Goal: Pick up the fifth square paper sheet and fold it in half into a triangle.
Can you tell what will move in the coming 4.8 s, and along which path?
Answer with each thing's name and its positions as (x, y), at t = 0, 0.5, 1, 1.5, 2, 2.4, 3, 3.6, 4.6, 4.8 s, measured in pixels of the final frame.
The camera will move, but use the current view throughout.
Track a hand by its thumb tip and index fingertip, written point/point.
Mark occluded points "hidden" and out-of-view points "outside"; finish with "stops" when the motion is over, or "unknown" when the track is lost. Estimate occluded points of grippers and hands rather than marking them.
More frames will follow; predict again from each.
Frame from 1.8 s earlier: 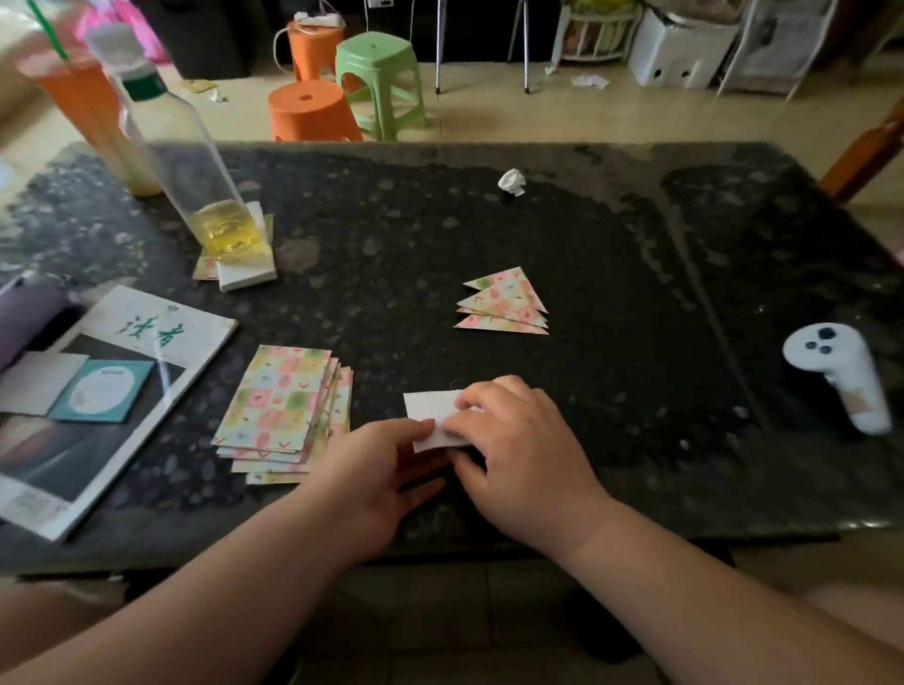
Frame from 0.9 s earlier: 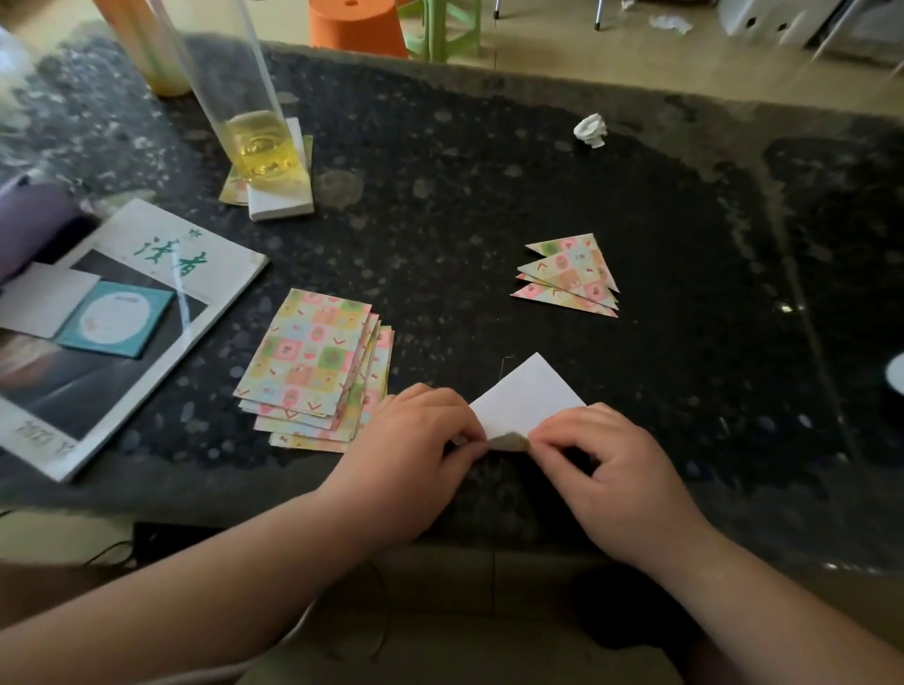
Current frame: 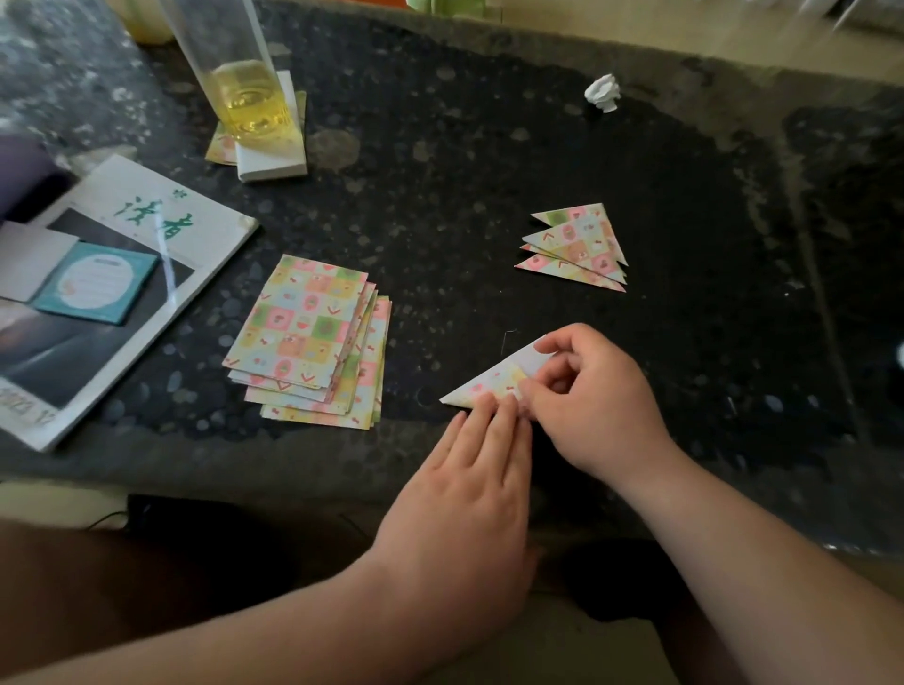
left hand: (534, 532)/(500, 433) (549, 503)/(514, 381) (555, 488)/(523, 373) (565, 487)/(530, 368) (563, 486)/(528, 370) (561, 486)/(526, 373) (559, 491)/(526, 378) stops

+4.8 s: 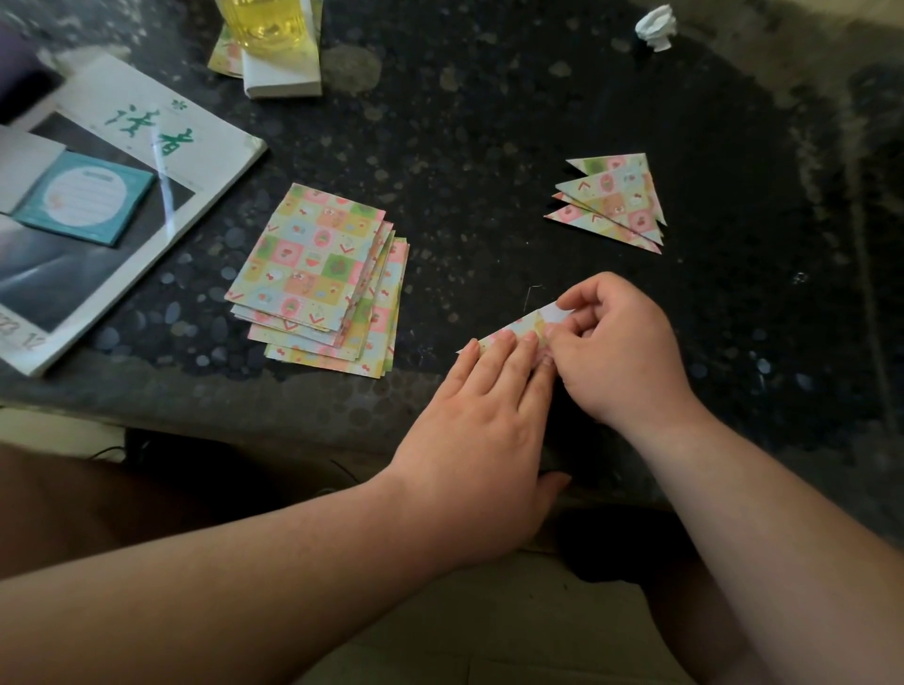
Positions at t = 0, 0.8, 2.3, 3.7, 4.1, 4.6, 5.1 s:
pastel patterned origami sheet with white back: (531, 326) (534, 330) (553, 343) (536, 344) (547, 346) (548, 338) (561, 349)
left hand: (577, 458)/(554, 335) (589, 478)/(552, 341) (608, 522)/(609, 365) (564, 538)/(554, 391) (565, 481)/(547, 351) (564, 480)/(547, 355) (570, 470)/(552, 363)
right hand: (554, 324)/(556, 303) (554, 323)/(555, 306) (578, 328)/(572, 321) (533, 357)/(565, 325) (542, 362)/(570, 330) (537, 371)/(559, 389) (589, 390)/(598, 397)

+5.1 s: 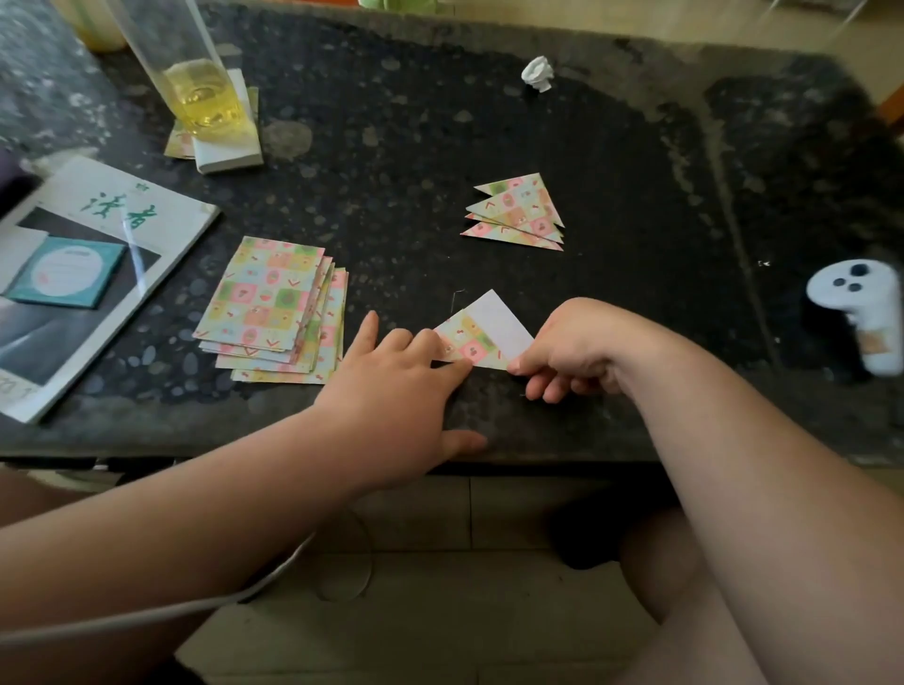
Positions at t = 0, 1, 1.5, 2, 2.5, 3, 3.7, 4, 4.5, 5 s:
pastel patterned origami sheet with white back: (482, 336) (468, 333) (461, 334) (490, 332) (477, 327) (459, 312) (455, 307) (457, 301) (450, 312) (455, 330)
left hand: (494, 430)/(476, 349) (437, 350)/(395, 351) (380, 343)/(349, 342) (490, 407)/(493, 365) (473, 361)/(470, 299) (440, 349)/(454, 341) (445, 354)/(446, 345) (455, 356)/(450, 354) (449, 357)/(446, 357) (441, 346)/(458, 307)
right hand: (514, 369)/(524, 374) (466, 356)/(488, 367) (464, 355)/(485, 362) (511, 333)/(528, 299) (501, 335)/(504, 318) (508, 307)/(495, 293) (517, 318)/(491, 295) (503, 330)/(484, 307) (472, 353)/(463, 348) (471, 372)/(465, 368)

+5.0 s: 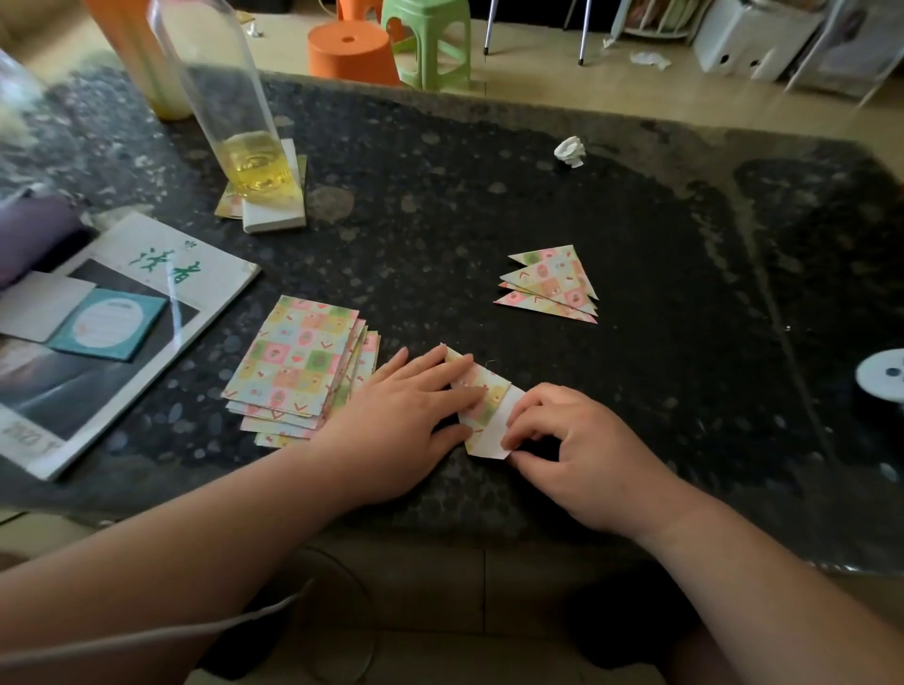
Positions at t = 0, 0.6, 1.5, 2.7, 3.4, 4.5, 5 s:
left hand: (475, 421)/(492, 379) (472, 438)/(496, 377) (475, 441)/(496, 374) (471, 437)/(478, 422) (472, 441)/(472, 429) stops
right hand: (505, 451)/(498, 446) (503, 465)/(493, 459) (499, 452)/(495, 452) (498, 452)/(498, 456) (494, 437)/(502, 449) (481, 429)/(490, 439) (481, 427)/(490, 438)

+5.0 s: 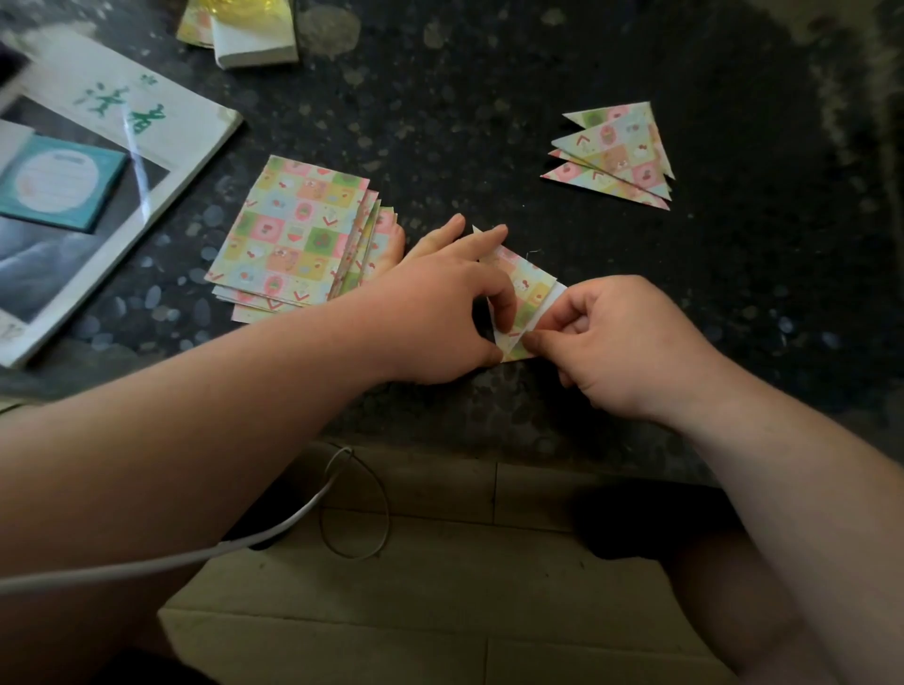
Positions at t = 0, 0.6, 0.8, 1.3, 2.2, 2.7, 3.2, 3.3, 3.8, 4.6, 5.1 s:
left hand: (505, 351)/(505, 333) (506, 350)/(506, 334) (506, 348)/(505, 334) (506, 348)/(505, 334) (521, 350)/(499, 352) (534, 350)/(486, 346) (535, 352)/(506, 339) (534, 350)/(503, 340) (546, 349)/(507, 345) (524, 357)/(520, 317) (489, 327)/(501, 325)
right hand: (518, 331)/(530, 343) (522, 328)/(534, 351) (520, 330)/(533, 352) (519, 328)/(530, 350) (523, 326)/(535, 355) (520, 329)/(542, 333) (529, 347)/(568, 355) (531, 348)/(562, 359) (551, 347)/(577, 349) (578, 290)/(587, 245) (550, 359)/(540, 325)

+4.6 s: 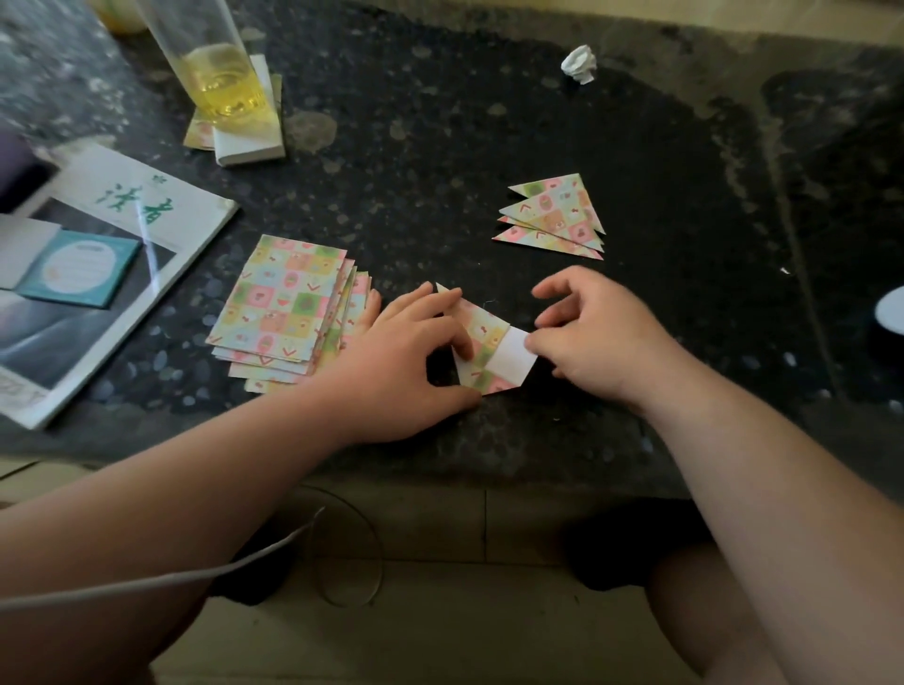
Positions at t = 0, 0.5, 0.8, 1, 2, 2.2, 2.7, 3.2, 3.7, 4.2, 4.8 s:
pastel patterned origami sheet with white back: (487, 347) (485, 340) (488, 367) (484, 365) (483, 355) stops
left hand: (483, 393)/(479, 358) (452, 369)/(462, 366) (450, 392)/(460, 389) (437, 386)/(448, 383) (488, 506)/(457, 404) (488, 507)/(458, 405) (490, 493)/(464, 393) (504, 473)/(468, 370) (517, 475)/(476, 360) (509, 485)/(471, 387) (519, 484)/(483, 374)
right hand: (526, 332)/(530, 295) (504, 393)/(495, 364) (510, 411)/(492, 377) (505, 404)/(491, 386) (489, 342)/(518, 382) (501, 353)/(518, 378) (496, 344)/(512, 373) (488, 337)/(511, 373) (499, 350)/(513, 370) (498, 349)/(510, 366) (506, 357)/(514, 364)

